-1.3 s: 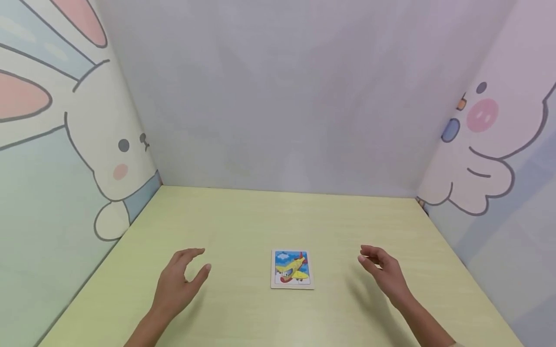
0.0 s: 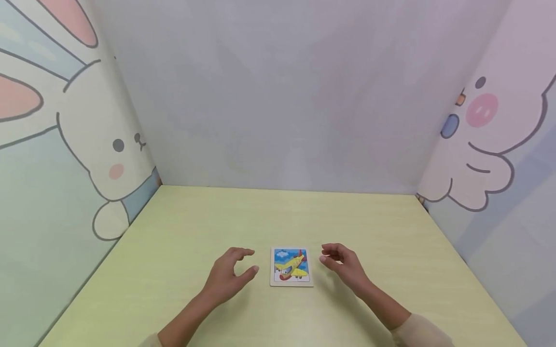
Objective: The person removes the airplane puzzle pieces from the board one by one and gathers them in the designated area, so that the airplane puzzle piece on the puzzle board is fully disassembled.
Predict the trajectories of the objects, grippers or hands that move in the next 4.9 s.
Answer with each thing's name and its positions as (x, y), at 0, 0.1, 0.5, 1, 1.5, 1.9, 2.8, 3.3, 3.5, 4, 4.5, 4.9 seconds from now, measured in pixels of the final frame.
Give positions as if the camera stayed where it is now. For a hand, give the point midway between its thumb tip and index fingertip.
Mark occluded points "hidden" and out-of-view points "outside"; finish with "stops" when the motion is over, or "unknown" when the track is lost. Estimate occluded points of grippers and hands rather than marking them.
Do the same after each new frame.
left hand: (255, 265) (258, 266) (272, 273) (283, 280) (287, 288) (291, 286) (293, 293) stops
right hand: (323, 256) (321, 255) (314, 251) (303, 248) (294, 240) (286, 242) (278, 254) stops

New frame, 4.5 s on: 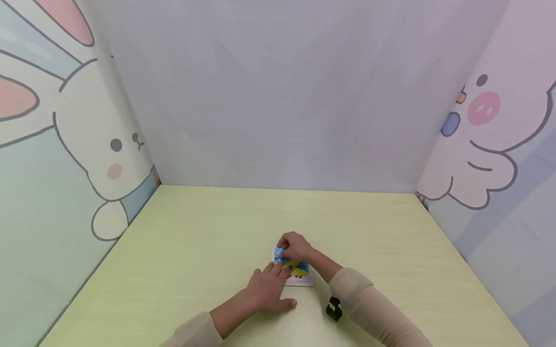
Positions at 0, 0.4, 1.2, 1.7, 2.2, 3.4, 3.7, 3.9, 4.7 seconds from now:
blue corner puzzle piece with cloud: (279, 253) (279, 252) (283, 248) (288, 247) (305, 244) (317, 236) stops
right hand: (278, 255) (279, 254) (282, 249) (288, 248) (306, 245) (319, 235) stops

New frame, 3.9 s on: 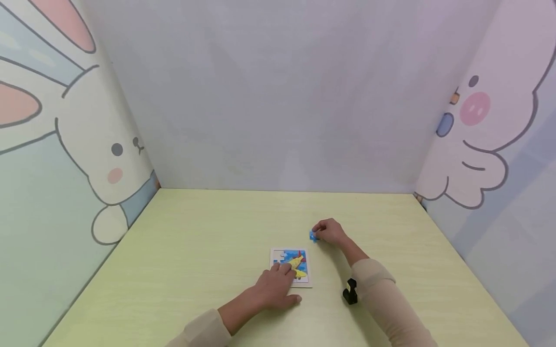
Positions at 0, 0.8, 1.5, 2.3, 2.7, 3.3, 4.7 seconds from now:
right hand: (315, 235) (317, 237) (307, 247) (291, 250) (288, 256) stops

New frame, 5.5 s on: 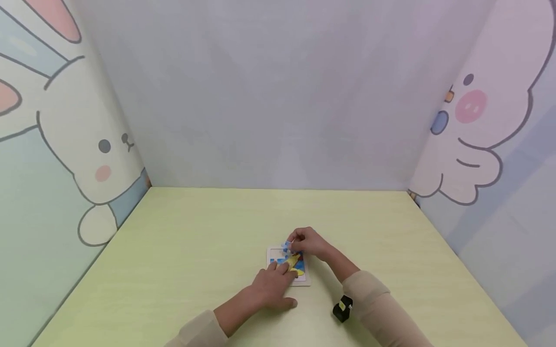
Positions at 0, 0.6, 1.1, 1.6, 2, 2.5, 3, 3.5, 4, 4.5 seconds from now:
blue sky edge puzzle piece: (288, 247) (284, 246) (298, 244) (312, 242) (320, 238) (329, 234) stops
right hand: (289, 248) (284, 247) (298, 243) (313, 243) (324, 237) (332, 233) (331, 233) (333, 232) (332, 232) (322, 239)

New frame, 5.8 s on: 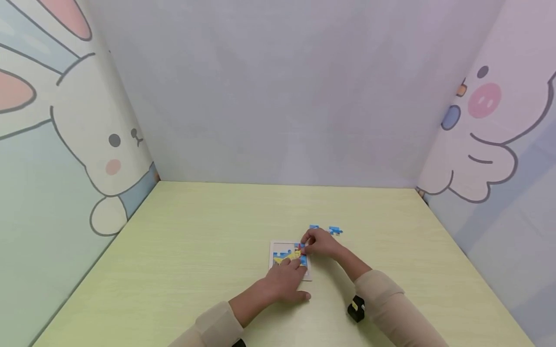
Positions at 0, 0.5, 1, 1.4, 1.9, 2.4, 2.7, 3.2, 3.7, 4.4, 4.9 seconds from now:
puzzle piece with red airplane tail: (300, 249) (301, 248) (300, 246) (300, 243) (311, 241) (328, 238) (343, 235) (354, 231) stops
right hand: (303, 250) (305, 250) (304, 247) (304, 243) (315, 243) (333, 238) (345, 234) (360, 231) stops

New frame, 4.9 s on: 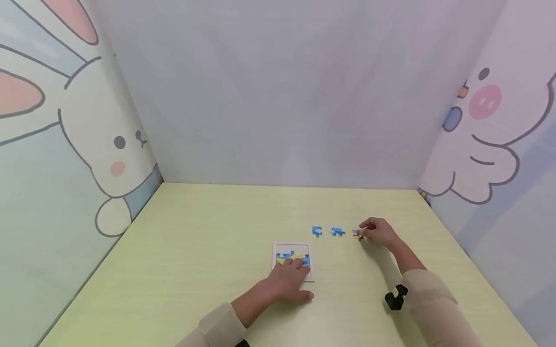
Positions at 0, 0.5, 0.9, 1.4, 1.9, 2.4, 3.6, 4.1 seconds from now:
left hand: (313, 287) (307, 290) (295, 292) (284, 291) stops
right hand: (365, 232) (353, 233) (342, 242) (327, 248) (304, 249) (286, 254) (279, 261) (282, 260)

